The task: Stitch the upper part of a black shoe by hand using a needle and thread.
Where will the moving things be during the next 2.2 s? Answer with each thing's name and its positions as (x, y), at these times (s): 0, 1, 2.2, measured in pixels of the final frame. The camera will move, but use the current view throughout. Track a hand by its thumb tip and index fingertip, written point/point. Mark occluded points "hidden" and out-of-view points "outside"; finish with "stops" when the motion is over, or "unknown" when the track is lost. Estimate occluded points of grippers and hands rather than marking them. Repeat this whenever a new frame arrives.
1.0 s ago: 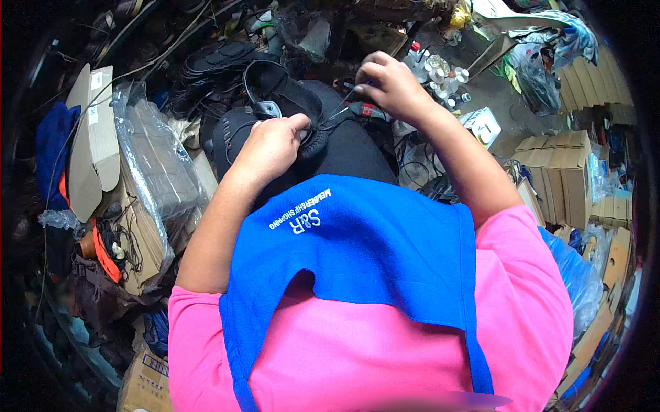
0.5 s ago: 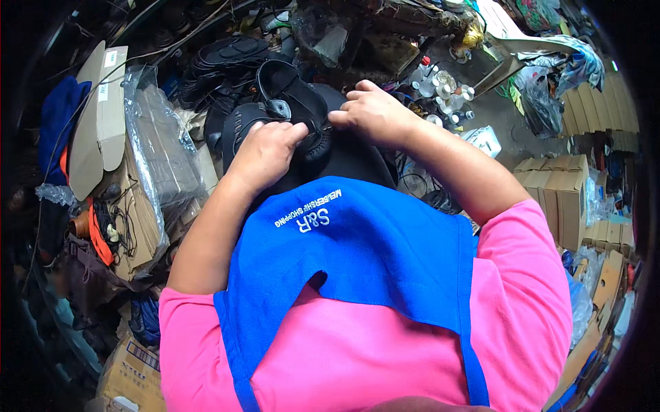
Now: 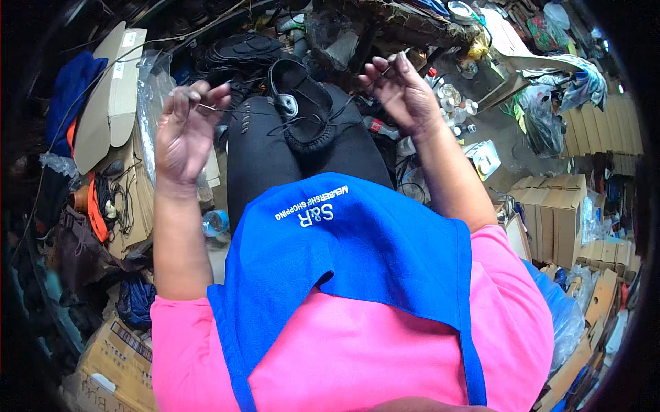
needle with black thread: (356, 95) (337, 112) (327, 127)
left hand: (179, 91)/(190, 93) (318, 117)/(322, 102) (311, 117)/(311, 99)
right hand: (404, 56)/(392, 61) (351, 110)/(344, 104) (346, 128)/(336, 124)

